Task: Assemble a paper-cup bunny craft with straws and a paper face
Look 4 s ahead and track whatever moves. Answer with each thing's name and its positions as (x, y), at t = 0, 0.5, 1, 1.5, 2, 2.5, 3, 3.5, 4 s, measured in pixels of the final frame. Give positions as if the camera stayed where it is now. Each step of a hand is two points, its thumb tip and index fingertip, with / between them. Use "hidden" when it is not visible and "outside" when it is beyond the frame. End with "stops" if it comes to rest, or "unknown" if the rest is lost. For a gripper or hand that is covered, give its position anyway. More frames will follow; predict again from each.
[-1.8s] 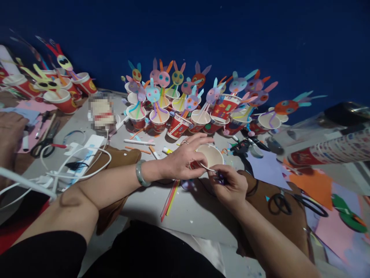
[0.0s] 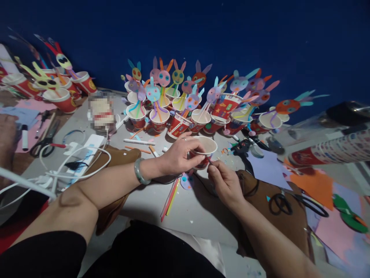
red paper cup: (203, 152) (200, 152) (201, 153) (200, 151) (197, 148) stops
left hand: (204, 157)/(201, 157) (202, 156)/(199, 158) (202, 156)/(199, 158) (201, 155)/(199, 157) (201, 155)/(199, 157) (197, 156)/(200, 156) stops

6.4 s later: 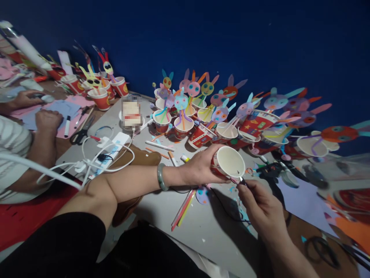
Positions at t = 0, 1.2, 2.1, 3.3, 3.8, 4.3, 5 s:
red paper cup: (228, 164) (225, 165) (226, 173) (223, 185) (218, 176) (223, 169) (227, 172)
small black snips: (243, 182) (243, 184) (269, 196) (261, 193) (241, 186) (239, 187) (239, 191)
left hand: (236, 185)/(230, 150) (231, 183)/(228, 153) (243, 186)/(238, 174) (235, 178)/(228, 177) (231, 172)/(224, 173) (229, 175)/(222, 178) (229, 182)/(223, 183)
right hand: (238, 185)/(236, 189) (238, 186)/(238, 190) (252, 189)/(254, 185) (244, 187)/(246, 184) (238, 189)/(236, 187) (234, 190)/(238, 188) (239, 196)/(244, 201)

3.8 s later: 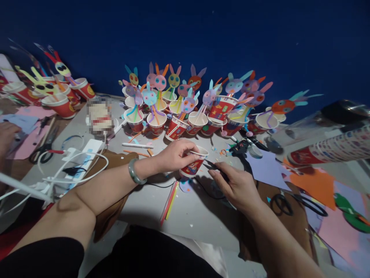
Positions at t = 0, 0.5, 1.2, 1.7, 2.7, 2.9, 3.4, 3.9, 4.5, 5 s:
red paper cup: (193, 163) (196, 156) (200, 158) (202, 158) (200, 162) stops
left hand: (202, 157)/(197, 159) (201, 161)/(197, 164) (202, 167)/(199, 169) (205, 164)/(200, 168) (205, 159)/(201, 162) (205, 160)/(201, 162) (205, 160)/(200, 163) (204, 159)/(200, 161) (203, 157)/(199, 159) (203, 160)/(200, 162)
right hand: (211, 171)/(211, 169) (208, 173)/(213, 170) (212, 177)/(218, 180) (213, 175)/(218, 182) (213, 171)/(218, 180) (213, 170)/(220, 181) (212, 171)/(220, 180) (212, 170)/(218, 180) stops

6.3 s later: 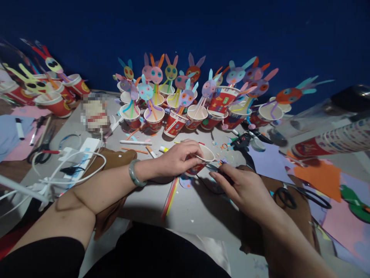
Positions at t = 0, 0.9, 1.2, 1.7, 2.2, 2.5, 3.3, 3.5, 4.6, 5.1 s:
red paper cup: (199, 158) (202, 164) (202, 164) (202, 162) (198, 167) (198, 170) (195, 178) (195, 179) (201, 171) (204, 169)
small black snips: (214, 168) (211, 161) (211, 161) (215, 162) (218, 161) (218, 162) (213, 166) (213, 167) (220, 170) (232, 184)
left hand: (205, 160)/(201, 162) (205, 157)/(201, 157) (205, 157)/(200, 157) (204, 152)/(199, 154) (205, 157)/(199, 158) (208, 160)/(199, 160) (204, 166)/(197, 166) (203, 167)/(197, 167) (209, 165)/(204, 166) (209, 163)/(205, 164)
right hand: (212, 173)/(221, 181) (209, 165)/(214, 174) (209, 164)/(214, 174) (213, 164)/(216, 173) (213, 164)/(222, 166) (213, 164)/(220, 165) (213, 171)/(220, 172) (213, 172)/(221, 175) (211, 169)/(212, 165) (215, 181)/(215, 185)

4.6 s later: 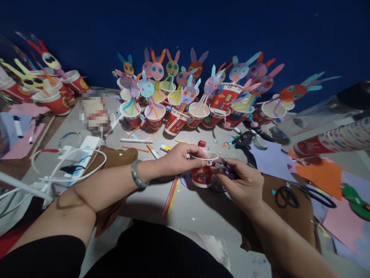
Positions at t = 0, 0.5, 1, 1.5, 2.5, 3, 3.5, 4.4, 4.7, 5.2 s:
red paper cup: (203, 170) (206, 167) (208, 168) (204, 156) (212, 149) (213, 151) (213, 153) (205, 163) stops
small black snips: (223, 169) (235, 183) (231, 171) (223, 159) (218, 159) stops
left hand: (211, 164)/(207, 165) (212, 162)/(208, 162) (212, 156)/(206, 158) (208, 150)/(202, 151) (210, 158)/(199, 157) (212, 159)/(200, 159) (210, 159)/(201, 161) (210, 154)/(203, 156) stops
right hand: (213, 168)/(215, 164) (218, 180)/(218, 184) (216, 173)/(222, 170) (218, 163)/(222, 161) (214, 165)/(218, 163) (215, 164)/(221, 169) (218, 163)/(224, 172) (218, 164)/(224, 164) (219, 165)/(223, 167) (216, 165)/(220, 167)

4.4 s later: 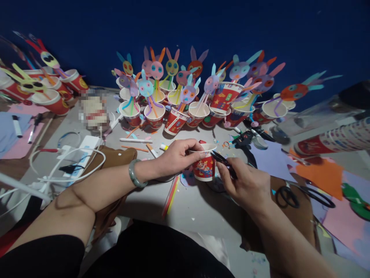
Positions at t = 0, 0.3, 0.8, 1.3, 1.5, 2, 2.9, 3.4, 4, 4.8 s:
red paper cup: (204, 163) (203, 164) (204, 161) (203, 169) (203, 171) (199, 178) (198, 178) (198, 171) (197, 170) (202, 169)
small black snips: (221, 160) (220, 160) (218, 159) (219, 160) (219, 161) (222, 165) (220, 166) (214, 166) stops
left hand: (210, 154)/(203, 156) (209, 153)/(202, 156) (210, 154)/(201, 157) (212, 156)/(201, 157) (211, 156)/(201, 158) (211, 160)/(201, 162) (206, 161)/(198, 163) (201, 160)/(199, 160) (202, 162)/(201, 164) (206, 160)/(202, 160)
right hand: (218, 164)/(224, 164) (219, 165)/(223, 167) (216, 165)/(220, 167) (218, 166)/(225, 172) (220, 166)/(227, 172) (221, 169)/(229, 173) (223, 170)/(228, 175) (217, 173)/(223, 178) (218, 174)/(223, 179) (219, 172)/(226, 180)

